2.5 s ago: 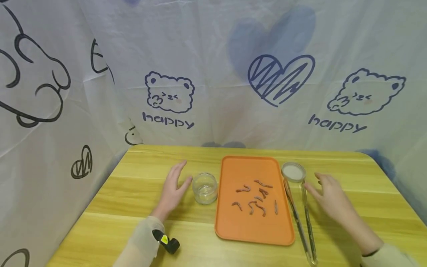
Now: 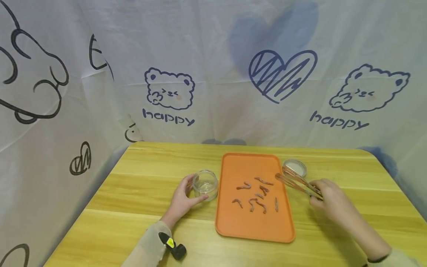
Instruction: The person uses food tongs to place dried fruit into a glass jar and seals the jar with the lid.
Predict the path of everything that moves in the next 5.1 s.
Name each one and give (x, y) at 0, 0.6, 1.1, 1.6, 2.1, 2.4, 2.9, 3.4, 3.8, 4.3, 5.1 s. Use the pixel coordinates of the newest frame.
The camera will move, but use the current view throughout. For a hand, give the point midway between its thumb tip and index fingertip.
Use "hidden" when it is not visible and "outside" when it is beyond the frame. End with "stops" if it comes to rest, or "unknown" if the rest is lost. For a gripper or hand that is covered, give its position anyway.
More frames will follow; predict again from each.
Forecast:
metal food tongs: (314, 192) (312, 191) (311, 190) (311, 190) (312, 187) (309, 183) (295, 177) (276, 175) (263, 176) (254, 179) (251, 177)
dried fruit strip: (264, 182) (264, 182) (264, 182) (264, 180) (263, 175) (260, 169) (244, 165) (227, 164) (213, 168) (205, 175) (204, 177)
right hand: (303, 188) (296, 186) (293, 185) (292, 186) (293, 183) (291, 178) (278, 173) (262, 172) (250, 174) (239, 179) (237, 178)

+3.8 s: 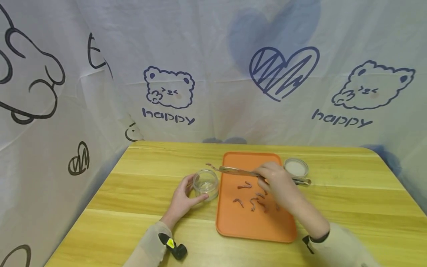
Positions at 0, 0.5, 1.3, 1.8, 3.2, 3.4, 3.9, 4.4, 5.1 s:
metal food tongs: (264, 176) (255, 179) (252, 176) (251, 176) (279, 176) (286, 178) (302, 184) (315, 193) (315, 198)
dried fruit strip: (213, 168) (205, 174) (204, 176) (203, 178) hidden hidden hidden hidden hidden
right hand: (251, 173) (240, 179) (238, 177) (237, 177) (263, 174) (268, 176) (283, 180) (296, 188) (296, 192)

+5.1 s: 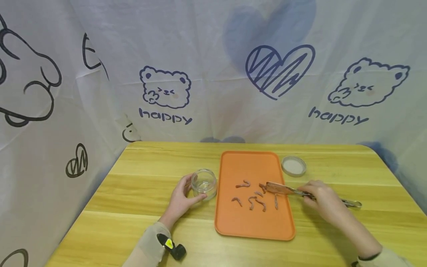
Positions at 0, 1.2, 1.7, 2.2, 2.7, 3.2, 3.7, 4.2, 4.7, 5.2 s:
metal food tongs: (312, 196) (310, 191) (310, 184) (304, 177) (294, 174) (284, 172) (269, 170) (257, 171) (249, 175) (245, 177)
bent dried fruit strip: (263, 188) (261, 182) (260, 174) (254, 166) (245, 165) (236, 164) (222, 164) (210, 167) (203, 173) (201, 177)
right hand: (293, 190) (292, 186) (292, 179) (286, 173) (277, 171) (269, 169) (256, 167) (244, 169) (237, 173) (233, 177)

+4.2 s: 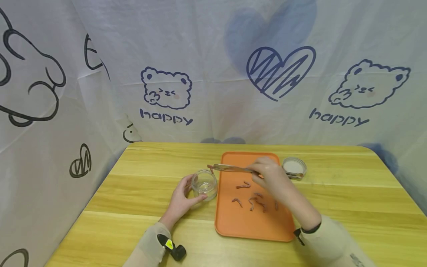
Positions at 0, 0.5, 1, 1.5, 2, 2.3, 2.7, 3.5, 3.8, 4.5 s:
metal food tongs: (258, 172) (249, 176) (246, 178) (245, 179) (245, 178) (244, 179) (249, 177) (275, 174) (285, 177) (303, 189)
bent dried fruit strip: (211, 168) (204, 173) (201, 178) (201, 179) (201, 178) (203, 188) (203, 188) hidden hidden hidden
right hand: (245, 169) (237, 174) (233, 178) (233, 179) (232, 179) (232, 178) (236, 176) (261, 171) (270, 173) (285, 184)

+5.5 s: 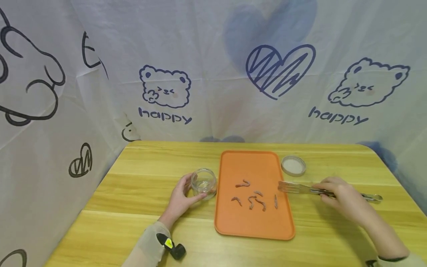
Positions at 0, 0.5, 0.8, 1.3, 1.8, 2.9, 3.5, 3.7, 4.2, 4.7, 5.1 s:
metal food tongs: (328, 193) (321, 191) (321, 190) (327, 196) (323, 196) (317, 187) (309, 180) (304, 178) (290, 171) (268, 169) (254, 168)
straight dried fruit strip: (276, 202) (278, 202) (278, 199) (278, 199) (276, 198) (270, 184) (262, 179) (258, 177) (245, 171) (225, 170) (212, 171)
right hand: (308, 188) (303, 188) (304, 187) (307, 194) (304, 194) (299, 184) (292, 177) (287, 175) (275, 169) (255, 168) (242, 168)

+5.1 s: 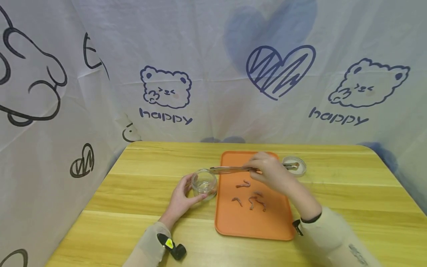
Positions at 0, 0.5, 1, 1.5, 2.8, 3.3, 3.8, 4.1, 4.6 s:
metal food tongs: (254, 168) (243, 171) (240, 174) (241, 174) (271, 180) (294, 189) (310, 205) (313, 211) (312, 216)
straight dried fruit strip: (212, 171) (202, 176) (201, 177) hidden hidden hidden hidden hidden hidden
right hand: (243, 168) (233, 172) (230, 175) (231, 174) (257, 178) (278, 185) (292, 199) (294, 204) (294, 209)

